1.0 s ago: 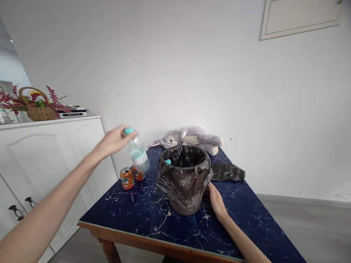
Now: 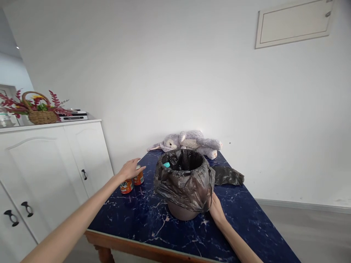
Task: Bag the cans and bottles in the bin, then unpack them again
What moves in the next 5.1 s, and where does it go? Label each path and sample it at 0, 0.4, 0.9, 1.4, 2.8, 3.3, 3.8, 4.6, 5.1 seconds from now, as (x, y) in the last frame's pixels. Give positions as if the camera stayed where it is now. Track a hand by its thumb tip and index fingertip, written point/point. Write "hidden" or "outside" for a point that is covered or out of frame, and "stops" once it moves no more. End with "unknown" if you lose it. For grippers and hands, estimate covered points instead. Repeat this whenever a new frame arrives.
orange soda can: (139, 176) (145, 179) (180, 147) hidden hidden hidden hidden hidden hidden
gray-brown plastic waste bin: (184, 187) (184, 187) (184, 187) (184, 187) (184, 187) (184, 205) stops
black plastic trash bag: (184, 182) (184, 182) (184, 182) (184, 182) (183, 181) (190, 190) (186, 173) (187, 197) (183, 189)
left hand: (147, 166)/(142, 160) (149, 175)/(148, 167) (174, 151)/(171, 132) (143, 163)/(139, 155) (166, 160)/(166, 159) (153, 179)/(158, 180) (153, 156)/(152, 157) (103, 202)/(97, 200) unknown
right hand: (206, 189)/(201, 189) (207, 188)/(201, 188) (207, 187)/(201, 188) (207, 188)/(202, 191) (216, 181)/(207, 183) (212, 165)/(211, 158) (210, 151)/(206, 138) (264, 198)/(256, 185) (213, 198)/(209, 181)

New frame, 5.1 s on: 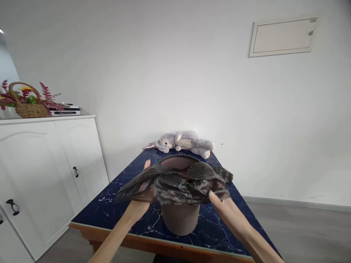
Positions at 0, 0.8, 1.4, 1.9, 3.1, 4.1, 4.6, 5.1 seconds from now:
black plastic trash bag: (178, 185) (183, 166) (186, 161) (184, 164) (179, 169) (177, 170) stops
right hand: (205, 191)/(202, 177) (210, 129)/(210, 136) (191, 153)/(186, 143) (199, 135)/(194, 143) (199, 138)/(202, 150) (175, 152)/(186, 163) (185, 150)/(189, 163) (183, 142)/(186, 153)

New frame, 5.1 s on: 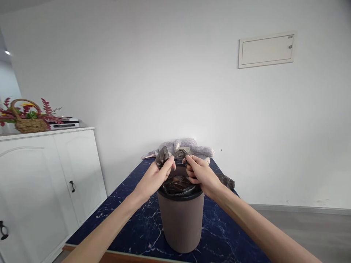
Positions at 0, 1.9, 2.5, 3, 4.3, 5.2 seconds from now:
left hand: (176, 157)/(173, 172) (182, 174)/(186, 176) (176, 171)/(176, 182) (179, 167)/(179, 163) (166, 157)/(162, 165) (184, 169)/(175, 184)
right hand: (182, 153)/(186, 164) (178, 170)/(191, 177) (195, 169)/(189, 168) (191, 167)/(191, 169) (190, 180)/(181, 173) (180, 171)/(176, 179)

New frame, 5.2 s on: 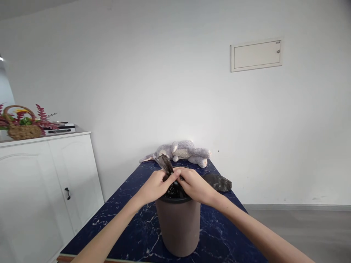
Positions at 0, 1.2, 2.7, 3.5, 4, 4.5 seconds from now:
gray-brown plastic waste bin: (179, 216) (179, 216) (179, 216) (180, 211) (178, 200) (167, 189)
black plastic trash bag: (175, 186) (174, 187) (174, 183) (229, 139) (234, 187) (229, 201)
right hand: (176, 174)/(173, 182) (198, 185)/(201, 196) (179, 172)/(177, 176) (251, 122)/(252, 125) (256, 173)/(255, 175) (251, 195)/(249, 196)

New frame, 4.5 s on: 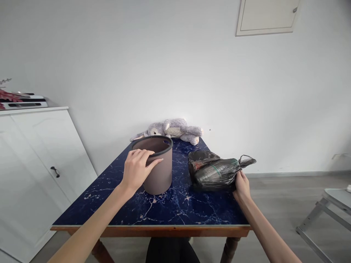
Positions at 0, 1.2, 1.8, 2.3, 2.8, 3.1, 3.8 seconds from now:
black plastic trash bag: (217, 174) (223, 188) stops
black plastic trash bag: (202, 156) (202, 156) (192, 159) (187, 160) (184, 148) (188, 169) (195, 198)
left hand: (161, 160)/(156, 155) (148, 199)/(147, 203) (146, 202)/(148, 206) (146, 201)/(147, 206) (157, 199)/(158, 196) (175, 186)/(180, 185) (200, 176)/(198, 185)
right hand: (234, 168)/(232, 168) (266, 184)/(260, 172) unknown

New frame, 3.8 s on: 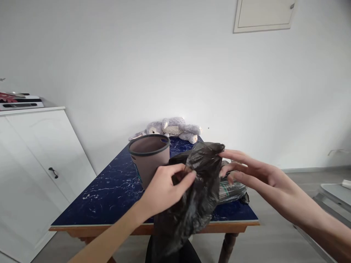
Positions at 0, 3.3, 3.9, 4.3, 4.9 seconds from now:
gray-brown plastic waste bin: (151, 164) (157, 175) (155, 181) stops
black plastic trash bag: (189, 196) (188, 191) (163, 156) (149, 158) (156, 170)
left hand: (196, 174)/(195, 183) (140, 168)/(144, 141) (137, 146)/(140, 130) (120, 152)/(124, 158) (119, 167)/(127, 161)
right hand: (234, 173)/(220, 156) (158, 167)/(152, 163) (164, 156)/(159, 144) (163, 175)/(149, 152) (170, 212)/(165, 209)

